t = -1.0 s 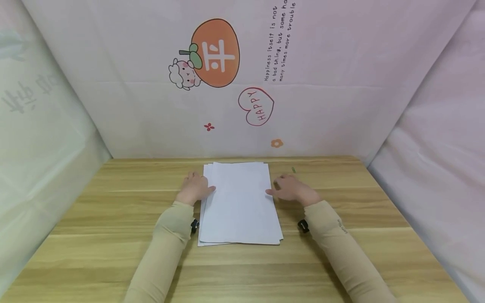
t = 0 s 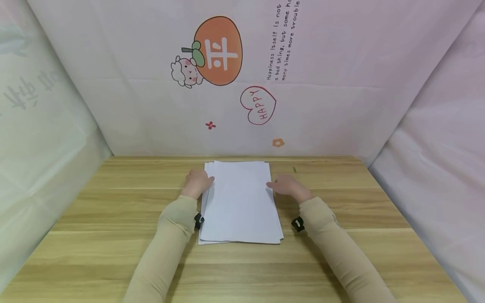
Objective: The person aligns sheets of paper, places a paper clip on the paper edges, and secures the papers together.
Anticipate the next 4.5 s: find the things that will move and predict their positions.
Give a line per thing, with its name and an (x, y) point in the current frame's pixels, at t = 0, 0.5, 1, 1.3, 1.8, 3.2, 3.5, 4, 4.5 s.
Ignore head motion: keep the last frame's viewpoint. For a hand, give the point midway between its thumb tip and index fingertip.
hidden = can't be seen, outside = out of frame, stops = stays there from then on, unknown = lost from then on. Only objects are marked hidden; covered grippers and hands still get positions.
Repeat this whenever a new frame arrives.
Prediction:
left hand: (213, 180) (213, 180) (214, 179) (215, 179) (216, 178) (220, 178) stops

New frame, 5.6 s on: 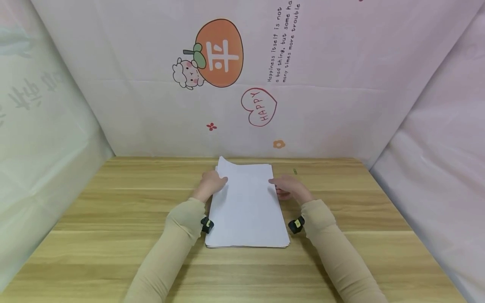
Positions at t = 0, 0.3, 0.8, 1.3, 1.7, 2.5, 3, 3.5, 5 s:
stack of white paper sheets: (246, 204) (247, 203) (247, 204) (247, 204) (248, 204) (249, 204) (249, 204) (248, 198) (250, 182)
left hand: (226, 178) (225, 178) (224, 177) (224, 178) (225, 182) (225, 187) (227, 184) (223, 181) (224, 164)
right hand: (277, 184) (278, 183) (279, 183) (279, 183) (280, 182) (277, 185) (277, 186) (279, 182) (284, 168)

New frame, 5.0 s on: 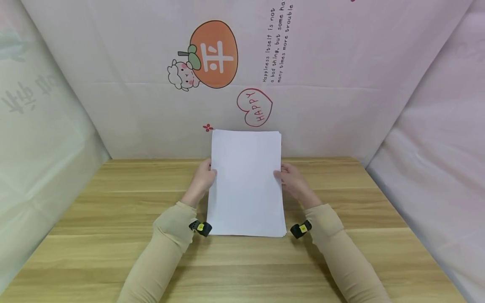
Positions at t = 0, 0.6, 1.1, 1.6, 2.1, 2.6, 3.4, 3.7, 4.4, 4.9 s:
stack of white paper sheets: (246, 183) (247, 178) (246, 173) (247, 168) (248, 164) (250, 160) (250, 158) (249, 159) stops
left hand: (220, 165) (220, 162) (219, 157) (221, 153) stops
right hand: (280, 168) (281, 163) (282, 158) (284, 155) (285, 152) (286, 150) (287, 150) (287, 150) (285, 152) (284, 153)

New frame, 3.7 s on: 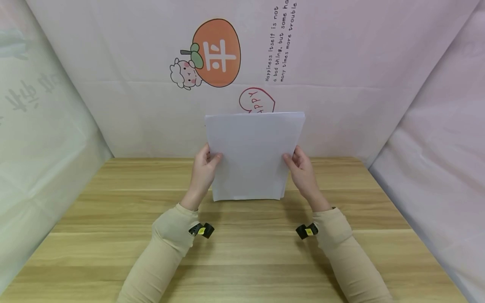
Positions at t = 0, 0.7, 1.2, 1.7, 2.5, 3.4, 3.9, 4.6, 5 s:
left hand: (226, 147) (225, 148) (224, 149) (225, 150) (223, 154) (224, 153) (225, 155) stops

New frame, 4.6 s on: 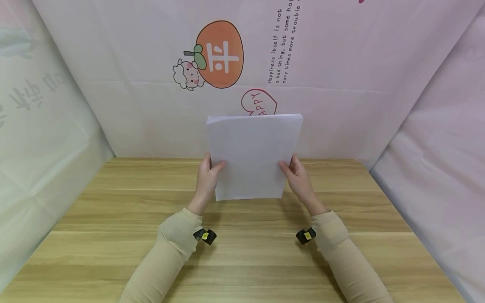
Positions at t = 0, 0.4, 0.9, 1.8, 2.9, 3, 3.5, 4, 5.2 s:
left hand: (228, 156) (229, 159) (228, 157) (228, 157) (226, 146) (225, 144) (225, 145) (225, 143) (224, 136)
right hand: (286, 156) (285, 157) (285, 156) (286, 156) (288, 148) (288, 146) (288, 147) (290, 145) (293, 137)

